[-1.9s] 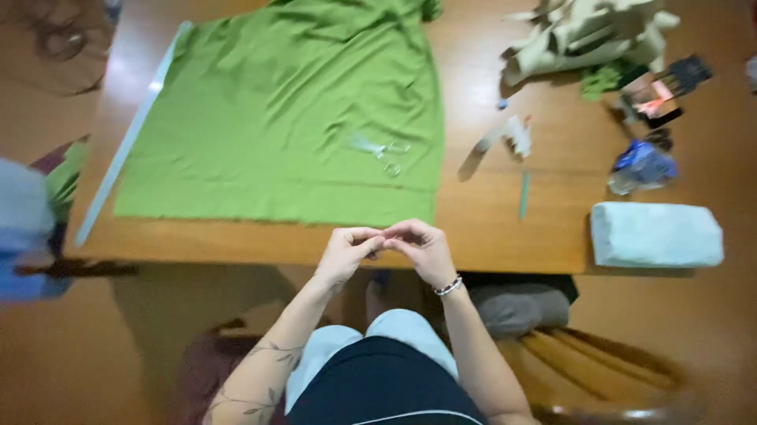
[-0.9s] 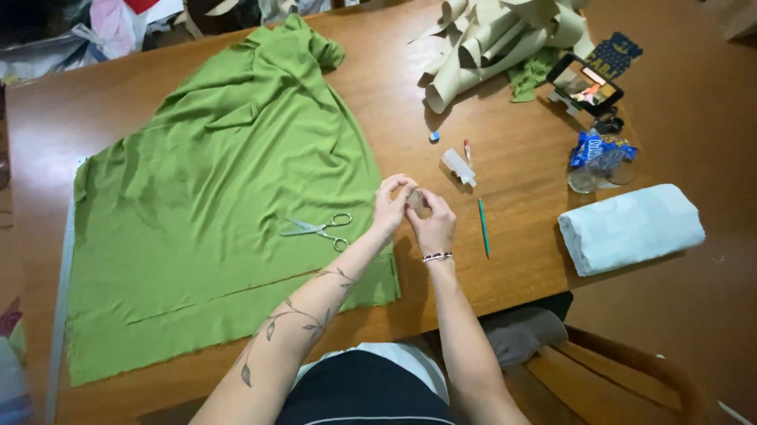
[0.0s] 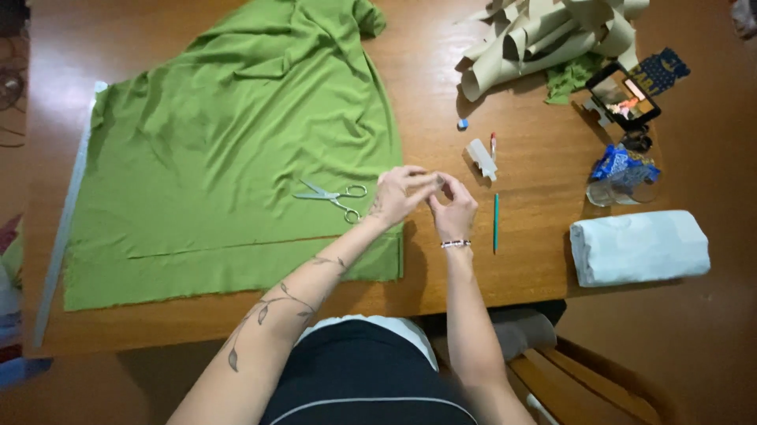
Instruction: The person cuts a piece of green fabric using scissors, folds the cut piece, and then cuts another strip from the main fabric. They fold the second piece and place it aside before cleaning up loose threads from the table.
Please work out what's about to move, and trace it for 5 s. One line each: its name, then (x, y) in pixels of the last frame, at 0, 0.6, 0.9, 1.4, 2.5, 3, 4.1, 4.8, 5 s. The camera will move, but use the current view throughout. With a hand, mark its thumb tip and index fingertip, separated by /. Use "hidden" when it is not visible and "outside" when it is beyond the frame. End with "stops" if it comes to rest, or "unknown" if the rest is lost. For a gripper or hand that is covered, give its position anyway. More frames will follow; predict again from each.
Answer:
green fabric strip: (231, 272) (231, 272) (231, 272) (245, 277) (160, 291) (165, 290) (176, 279) (212, 280) (229, 275)
left hand: (435, 189)/(437, 180) (294, 271)/(293, 260) (238, 307)/(232, 304) (255, 290)/(267, 291) (164, 282)/(168, 276) (110, 276)/(120, 279) (120, 287)/(93, 281) (214, 306)/(211, 275) (201, 290)/(195, 274)
right hand: (428, 193)/(438, 174) (451, 183)/(465, 169) (414, 224)/(425, 223) (415, 241)/(425, 241) (245, 298)/(249, 292) (232, 303)/(234, 299) (249, 293)/(251, 289) (254, 261)/(261, 260) (268, 273)/(279, 261)

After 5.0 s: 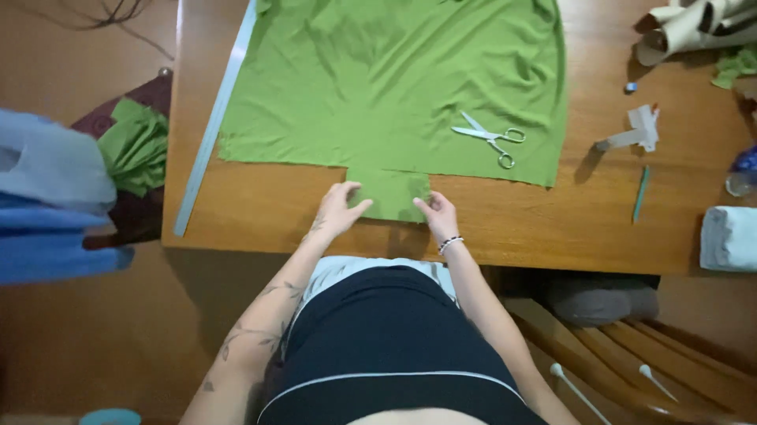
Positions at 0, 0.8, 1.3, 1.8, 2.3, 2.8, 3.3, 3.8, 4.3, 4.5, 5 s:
silver scissors: (491, 137) (491, 137) (483, 140) (528, 178) (563, 204) (559, 210) stops
green fabric strip: (388, 195) (386, 195) (386, 195) (386, 195) (389, 193) (384, 192) (388, 206) (398, 210) (427, 217) (420, 213) (534, 198)
left hand: (370, 203)/(360, 187) (330, 174)/(319, 166) (295, 179)/(286, 173) (290, 171)/(289, 169) (355, 185)/(347, 181) (362, 194)/(355, 186) (363, 207)/(365, 196) (389, 205)/(398, 195) (403, 213)/(410, 203) (391, 209)/(393, 197) (314, 175)/(316, 173)
right hand: (420, 201)/(427, 191) (471, 175)/(475, 162) (486, 151)/(492, 146) (525, 192)/(532, 186) (536, 199)/(545, 195) (404, 202)/(420, 193) (410, 209)/(413, 197) (429, 193)/(425, 191) (470, 193)/(422, 189) (486, 200)/(428, 191) (539, 203)/(542, 200)

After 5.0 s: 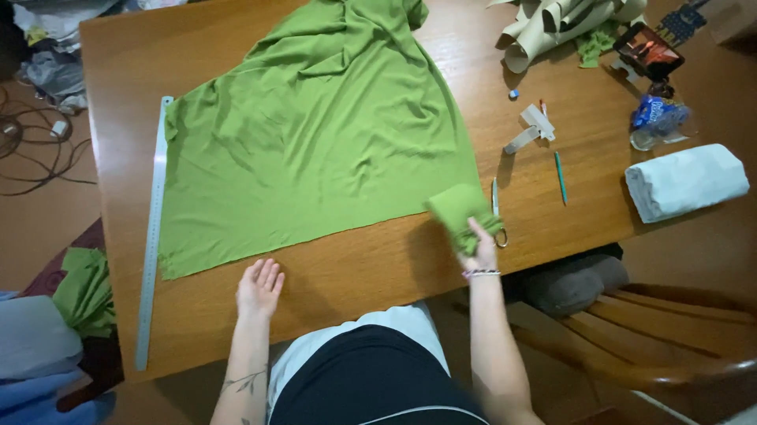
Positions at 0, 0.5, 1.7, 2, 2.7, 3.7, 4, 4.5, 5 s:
large green fabric: (322, 139) (322, 139) (316, 148) (321, 151) (314, 149) (321, 170) (322, 165) (322, 165) (333, 163)
green fabric strip: (462, 215) (525, 196) stops
left hand: (258, 263)/(261, 260) (240, 259)/(245, 258) (187, 266)/(158, 262) (185, 258)/(157, 261) (169, 262)/(160, 267) (191, 280)/(165, 281) (220, 215)/(202, 209) (272, 124)/(255, 119) (269, 125)/(265, 131)
right hand: (467, 218)/(470, 214) (536, 203)/(543, 213) (424, 214)/(425, 207) (399, 213)/(403, 200) (381, 204)/(399, 173) (413, 206)/(433, 180) (442, 172)/(448, 165) (457, 116)/(466, 113) (468, 106)/(472, 107)

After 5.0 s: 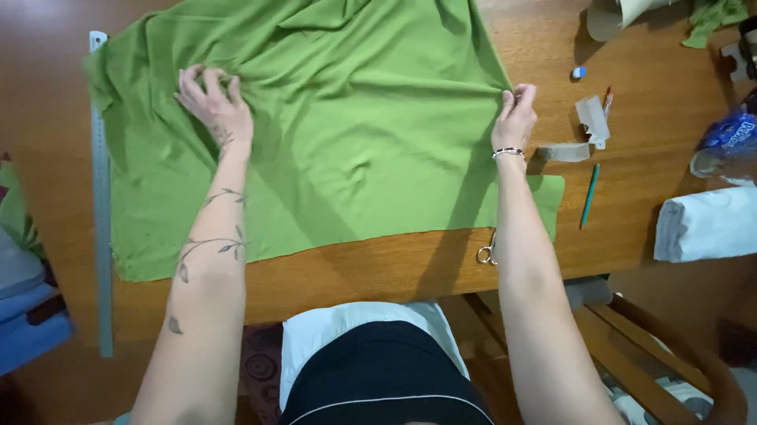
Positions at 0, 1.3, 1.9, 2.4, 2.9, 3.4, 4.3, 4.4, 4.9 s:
large green fabric: (319, 130) (317, 153) (319, 156) (318, 159) (326, 152) stops
left hand: (231, 73)/(225, 80) (176, 264)/(135, 258) (180, 270)/(142, 259) (183, 289)/(148, 272) (185, 287)/(144, 271) (174, 282)/(134, 266) (171, 235)/(138, 213) (176, 227)/(139, 203) (166, 234)/(130, 208)
right hand: (511, 90)/(516, 91) (438, 202)/(471, 173) (451, 198)/(483, 174) (407, 207)/(422, 187) (203, 244)/(191, 205) (209, 222)/(200, 187) (343, 234)/(350, 205) (351, 229)/(363, 199) (462, 214)/(487, 195)

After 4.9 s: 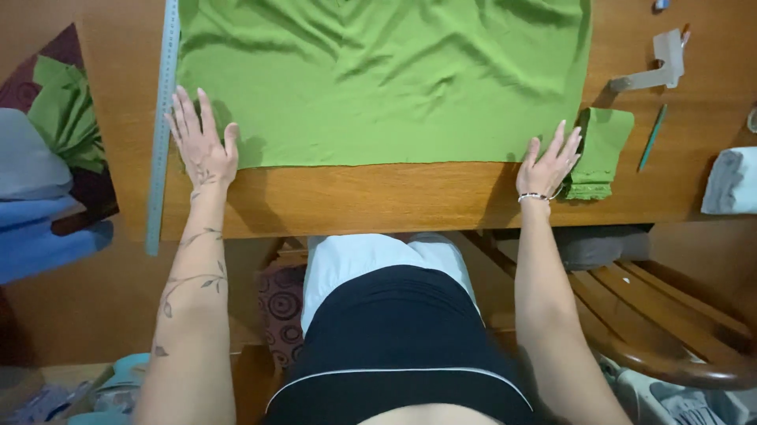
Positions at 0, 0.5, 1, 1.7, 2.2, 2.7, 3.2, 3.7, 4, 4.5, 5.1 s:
large green fabric: (384, 71) (387, 76) (406, 76) (458, 89) stops
green fabric strip: (600, 153) (600, 153) (600, 153) (601, 149) (612, 165) (589, 184) (587, 179) (588, 186) (571, 194) (614, 194) (554, 183)
left hand: (237, 122)/(202, 89) (231, 135)/(194, 109) (235, 142)/(190, 120) (490, 162)/(486, 130) (558, 195)/(555, 179) (631, 189)/(614, 173) (616, 211)/(605, 182) (625, 200)/(615, 191) (624, 175)/(619, 187) (624, 192)/(620, 187) (486, 169)/(483, 168)
right hand: (535, 137)/(563, 120) (524, 122)/(554, 100) (546, 128)/(577, 104) (572, 208)/(593, 163) (625, 170)/(629, 160) (599, 190)/(595, 178) (597, 185)/(603, 170) (606, 182)/(602, 175) (590, 186)/(580, 179) (653, 194)/(644, 179) (640, 187)/(644, 182)

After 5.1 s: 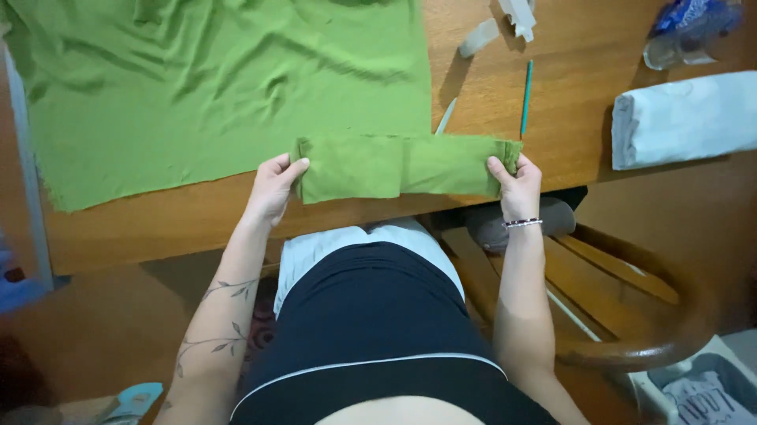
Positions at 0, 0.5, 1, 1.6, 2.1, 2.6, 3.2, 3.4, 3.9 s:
green fabric strip: (405, 166) (416, 178) (396, 182) (402, 183) (355, 194) (431, 183) (283, 202) (291, 201) (372, 179)
green fabric strip: hidden hidden hidden (450, 176) (450, 176) (450, 176) (450, 176) (417, 181) (492, 186)
left hand: (307, 164)/(308, 163) (319, 188)/(314, 178) (340, 189)/(332, 187) (344, 161)/(353, 163) (240, 175)/(281, 177) (278, 162)/(314, 168) (249, 209)/(240, 193) (267, 208)/(256, 192) (423, 184)/(414, 165)
right hand: (488, 155)/(496, 150) (490, 160)/(498, 152) (419, 175)/(422, 166) (431, 181)/(435, 177) (386, 183)/(389, 180) (424, 179)/(428, 180) (389, 177)/(401, 162) (360, 189)/(381, 177) (527, 180)/(526, 167)

